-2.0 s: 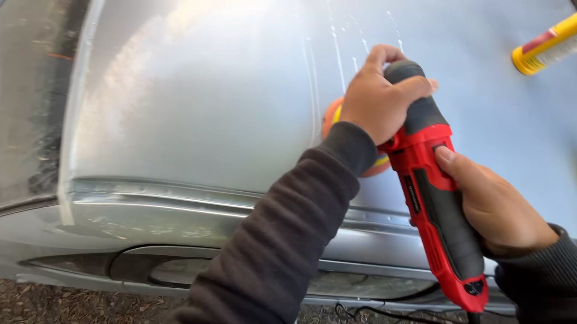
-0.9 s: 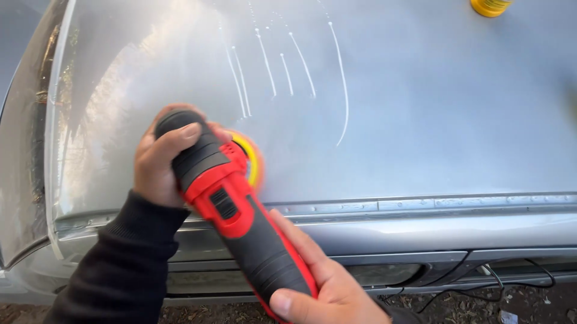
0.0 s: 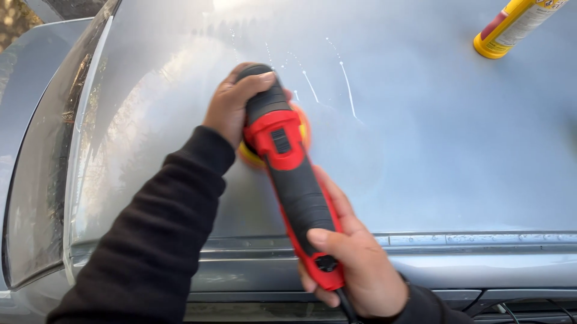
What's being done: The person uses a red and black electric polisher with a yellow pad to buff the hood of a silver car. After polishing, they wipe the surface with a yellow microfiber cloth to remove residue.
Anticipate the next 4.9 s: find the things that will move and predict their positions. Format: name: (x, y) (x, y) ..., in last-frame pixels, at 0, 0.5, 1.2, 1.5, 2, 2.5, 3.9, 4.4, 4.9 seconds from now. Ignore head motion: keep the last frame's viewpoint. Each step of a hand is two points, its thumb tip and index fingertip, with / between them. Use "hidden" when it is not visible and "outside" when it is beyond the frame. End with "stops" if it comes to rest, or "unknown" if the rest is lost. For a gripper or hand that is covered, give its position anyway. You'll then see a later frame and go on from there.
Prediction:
red and black electric polisher: (287, 167) (331, 123) (214, 94) (227, 66) (347, 52) (232, 54) (346, 124) (384, 252) (382, 78)
left hand: (266, 79)/(270, 72) (322, 32)/(325, 29) (188, 12)/(200, 10) outside outside outside (305, 42)/(308, 41) (318, 186)/(316, 163) (353, 1)/outside
right hand: (315, 233)/(314, 169) (353, 179)/(359, 133) (222, 127)/(235, 92) (230, 96)/(249, 67) (359, 77)/(355, 50) (263, 73)/(252, 51) (408, 169)/(377, 130) (476, 316)/(430, 263) (437, 118)/(413, 88)

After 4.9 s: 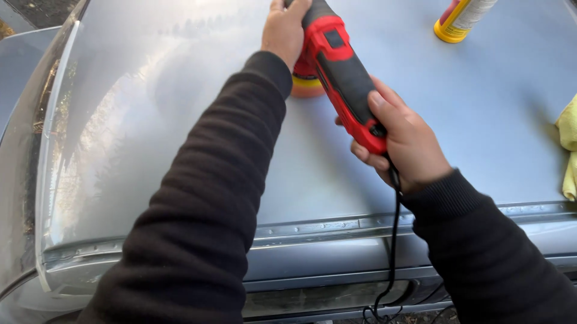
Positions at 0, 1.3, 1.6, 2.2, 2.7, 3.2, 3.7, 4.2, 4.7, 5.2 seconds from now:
red and black electric polisher: (335, 65) (332, 212) (385, 205) (309, 211) (205, 226) (158, 235) (250, 237) (347, 238) (383, 201) (255, 182)
left hand: outside (285, 149)/(275, 130) (299, 141)/(293, 122) (254, 153)/(252, 134) (162, 161)/(165, 136) (118, 173)/(126, 146) (217, 168)/(220, 144) (321, 163)/(322, 139) (357, 123)/(361, 105) (223, 110)/(228, 94)
right hand: (375, 93)/(358, 70) (415, 312)/(389, 244) (464, 259)/(434, 221) (375, 288)/(362, 242) (246, 309)/(260, 251) (185, 314)/(206, 248) (279, 314)/(289, 254) outside/(390, 278) (431, 270)/(414, 239) (286, 239)/(293, 204)

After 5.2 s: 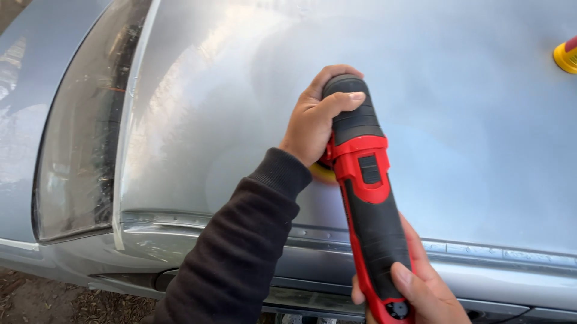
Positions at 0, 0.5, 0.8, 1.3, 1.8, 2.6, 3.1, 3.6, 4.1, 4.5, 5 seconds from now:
red and black electric polisher: (365, 187) (250, 158) (213, 140) (322, 141) (444, 153) (392, 102) (286, 84) (239, 47) (357, 52) (458, 59) (462, 22)
left hand: (357, 98)/(361, 80) (230, 72)/(239, 51) (192, 52)/(205, 33) (314, 49)/(326, 34) (458, 59)/(464, 47) (396, 9)/(402, 0) (267, 1)/outside outside outside outside outside
right hand: (397, 261)/(385, 216) (266, 225)/(274, 175) (224, 199)/(241, 149) (341, 197)/(341, 157) (479, 216)/(453, 176) (426, 145)/(404, 120) (306, 119)/(304, 94) (251, 74)/(260, 58) (382, 80)/(371, 64) (501, 90)/(459, 94) (508, 41)/(449, 66)

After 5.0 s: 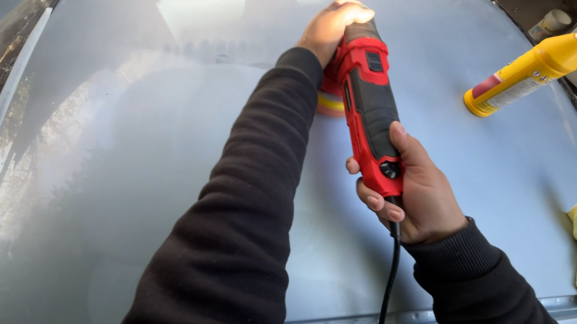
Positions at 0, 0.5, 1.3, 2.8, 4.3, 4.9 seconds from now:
red and black electric polisher: (365, 95) (231, 79) (157, 160) (281, 190) (318, 280) (354, 320)
left hand: (365, 13)/(371, 11) outside/(217, 0) (104, 71)/(116, 58) (220, 117)/(216, 102) (270, 197)/(269, 180) (299, 247)/(292, 220)
right hand: (402, 122)/(359, 138) (248, 102)/(232, 111) (185, 212)/(179, 176) (351, 238)/(314, 206) outside/(353, 295) outside/(384, 316)

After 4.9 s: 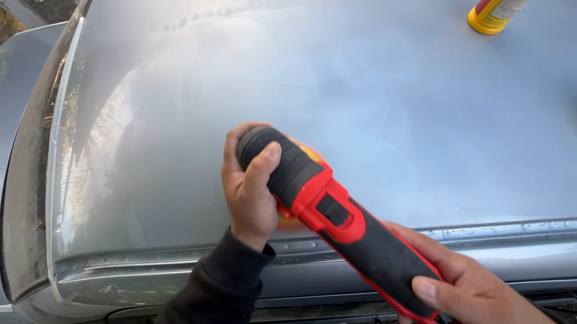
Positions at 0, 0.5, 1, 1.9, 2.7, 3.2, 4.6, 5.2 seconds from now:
red and black electric polisher: (335, 221) (332, 89) (326, 20) (392, 236) (453, 193) (404, 60) (180, 44) (363, 67)
left hand: (270, 148)/(267, 128) (279, 17)/(279, 10) outside (344, 150)/(343, 130) (406, 103)/(398, 89) outside outside outside
right hand: (411, 275)/(384, 231) (391, 121)/(359, 114) (370, 35)/(350, 57) (464, 316)/(427, 253) (535, 262)/(485, 215) (466, 95)/(427, 87) (188, 56)/(194, 58) (393, 99)/(370, 91)

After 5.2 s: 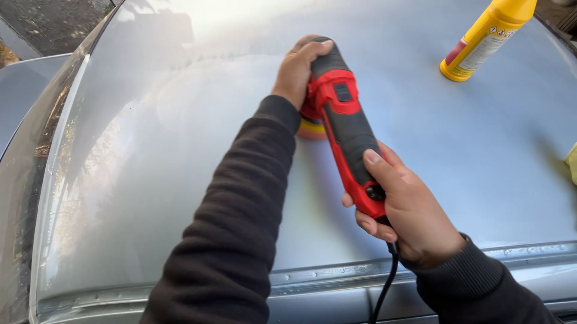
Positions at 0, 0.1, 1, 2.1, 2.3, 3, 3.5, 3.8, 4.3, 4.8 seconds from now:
red and black electric polisher: (343, 121) (362, 130) (178, 160) (371, 207) (355, 216) (187, 260) (194, 312) (276, 300) (404, 281) (389, 189)
left hand: (324, 44)/(330, 41) (348, 49)/(353, 44) (150, 85)/(164, 81) (351, 118)/(353, 111) (345, 132)/(350, 123) (150, 180)/(169, 159) (145, 237)/(157, 208) (228, 221)/(235, 198) (378, 203)/(376, 186) (370, 102)/(371, 95)
right hand: (371, 153)/(350, 144) (386, 165)/(365, 163) (183, 200)/(200, 170) (406, 265)/(387, 229) (381, 277)/(374, 238) outside/(227, 272) outside/(238, 315) outside/(310, 313) outside/(438, 304) (428, 238)/(401, 209)

